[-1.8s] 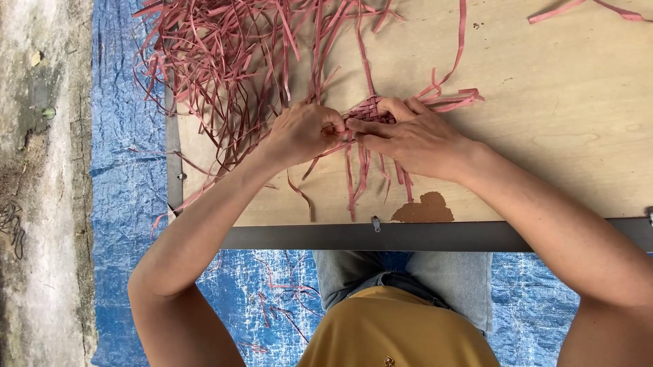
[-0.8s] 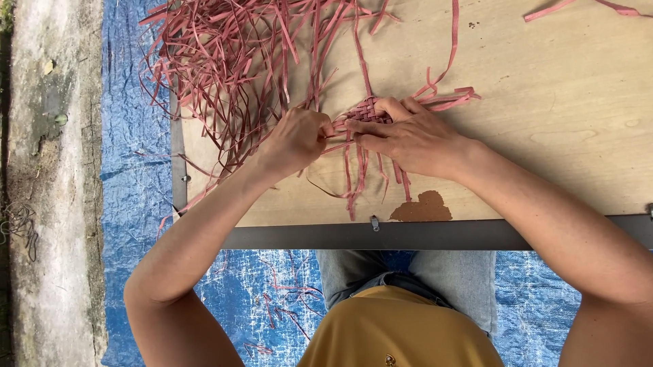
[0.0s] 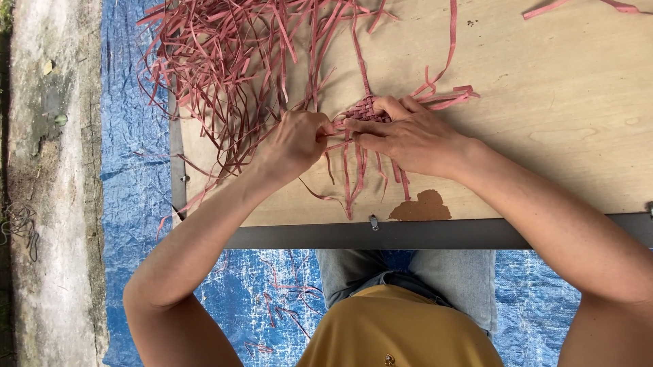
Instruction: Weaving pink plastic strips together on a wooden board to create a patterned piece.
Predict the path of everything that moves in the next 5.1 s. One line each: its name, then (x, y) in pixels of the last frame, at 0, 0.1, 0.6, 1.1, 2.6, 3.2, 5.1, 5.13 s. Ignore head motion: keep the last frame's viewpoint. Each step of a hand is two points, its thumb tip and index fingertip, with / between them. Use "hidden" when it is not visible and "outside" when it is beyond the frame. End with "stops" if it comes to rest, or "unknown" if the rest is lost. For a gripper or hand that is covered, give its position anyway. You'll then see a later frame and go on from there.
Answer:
left hand: (319, 144)/(329, 140) (319, 143)/(330, 138) (319, 147)/(326, 135) (337, 146)/(333, 118) (337, 108)/(340, 113) (336, 150)/(340, 118) (327, 145)/(346, 136) (326, 144)/(346, 136)

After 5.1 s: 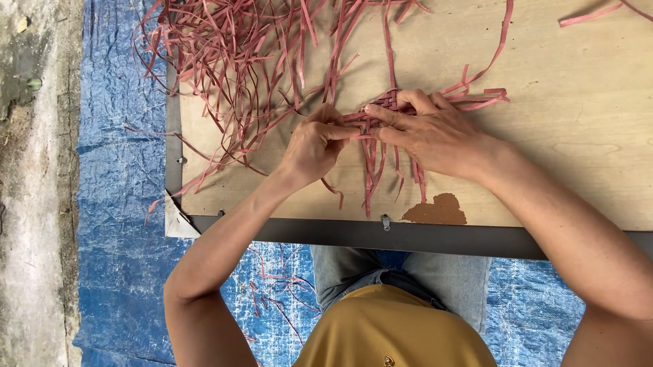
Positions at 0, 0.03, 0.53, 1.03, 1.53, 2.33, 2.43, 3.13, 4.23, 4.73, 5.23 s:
left hand: (342, 137)/(364, 130) (342, 137)/(364, 130) (360, 135)/(358, 141) (356, 126)/(362, 126) (367, 131)/(368, 122) (368, 153)/(368, 148) (363, 151)/(371, 143) (348, 132)/(352, 134) (348, 127)/(343, 138) (345, 129)/(346, 129) (356, 121)/(358, 125)
right hand: (404, 137)/(382, 138) (403, 137)/(382, 138) (404, 139)/(381, 139) (402, 136)/(382, 143) (403, 135)/(382, 145) (405, 137)/(384, 139) (405, 137)/(382, 138) (403, 136)/(379, 140) (382, 138)/(385, 133) (383, 120)/(382, 112) (388, 119)/(393, 117)

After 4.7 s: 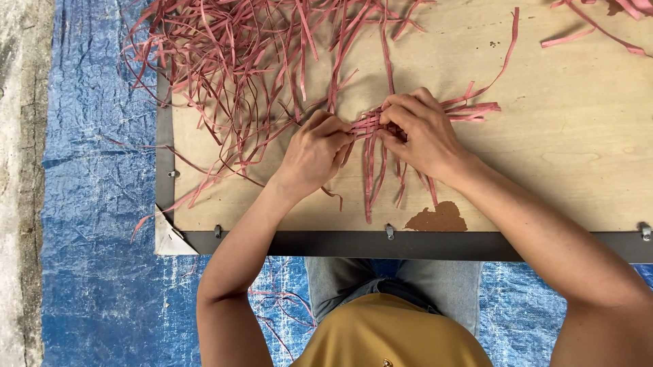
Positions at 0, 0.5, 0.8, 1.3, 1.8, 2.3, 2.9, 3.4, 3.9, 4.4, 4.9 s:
left hand: (348, 140)/(349, 140) (359, 132)/(361, 136) (363, 131)/(364, 135) (358, 133)/(362, 138) (363, 135)/(364, 136) (364, 136)/(367, 115) (364, 136)/(365, 112) (363, 135)/(368, 122) (364, 136)/(362, 127) (368, 142)/(364, 134) (377, 159)/(369, 141)
right hand: (384, 131)/(384, 123) (389, 130)/(395, 128) (392, 129)/(394, 127) (430, 118)/(422, 111) (421, 126)/(422, 118) (423, 127)/(421, 117) (396, 134)/(383, 107) (390, 134)/(383, 119) stops

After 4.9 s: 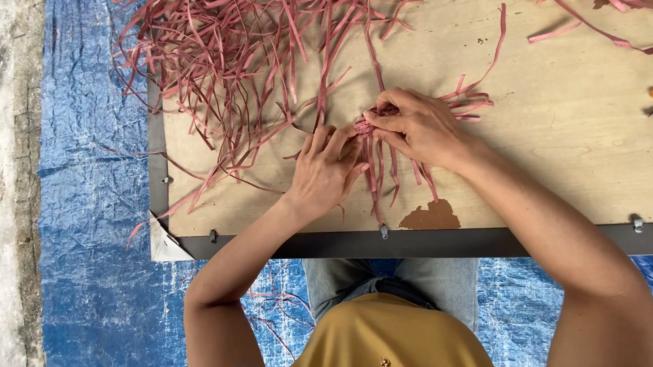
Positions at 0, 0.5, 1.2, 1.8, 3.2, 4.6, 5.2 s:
pink woven strip piece: (380, 120) (379, 121) (379, 120) (383, 119) (391, 113) (389, 112) (386, 114)
left hand: (367, 159)/(360, 141) (370, 168)/(361, 144) (375, 168)/(371, 144) (367, 161)/(400, 144) (372, 164)/(402, 146) (371, 171)/(410, 144) (373, 170)/(414, 146)
right hand: (378, 133)/(371, 120) (378, 139)/(373, 123) (395, 119)/(382, 110) (416, 139)/(393, 115) (427, 161)/(411, 145) (415, 149)/(414, 141) (422, 133)/(415, 131)

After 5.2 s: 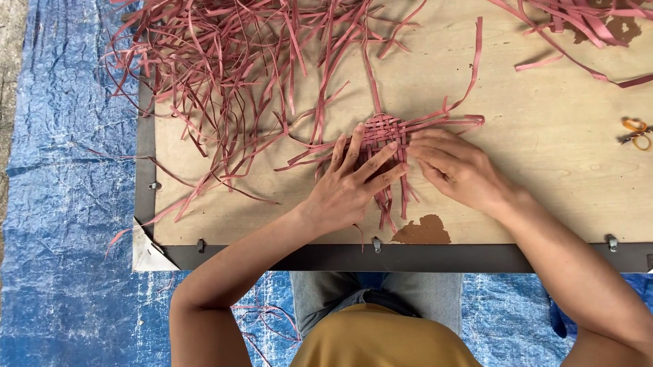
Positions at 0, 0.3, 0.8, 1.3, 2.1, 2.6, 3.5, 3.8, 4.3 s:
left hand: (366, 185)/(409, 165) (363, 186)/(406, 165) (360, 189)/(401, 169) (374, 188)/(398, 172) stops
right hand: (418, 153)/(411, 151) (427, 123)/(430, 128) (426, 123)/(434, 124) (430, 117)/(438, 125) (441, 118)/(448, 131) (438, 115)/(443, 125) (425, 113)/(428, 116) (429, 114)/(427, 112) (434, 95)/(438, 113)

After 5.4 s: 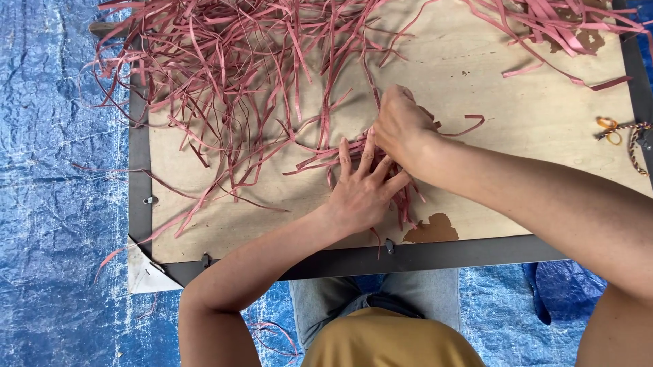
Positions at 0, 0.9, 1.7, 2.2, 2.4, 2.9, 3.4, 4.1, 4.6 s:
left hand: (383, 193)/(409, 170) (382, 191)/(407, 172) (382, 188)/(407, 170) (389, 184)/(408, 169) (390, 183)/(405, 170) (392, 185)/(414, 164) (394, 181)/(409, 168) stops
right hand: (399, 131)/(416, 132) (409, 134)/(417, 131) (424, 131)/(412, 119) (427, 139)/(407, 121) (420, 138)/(404, 120) (407, 138)/(402, 127) (415, 138)/(406, 129) (420, 137)/(413, 129) (421, 133)/(421, 129)

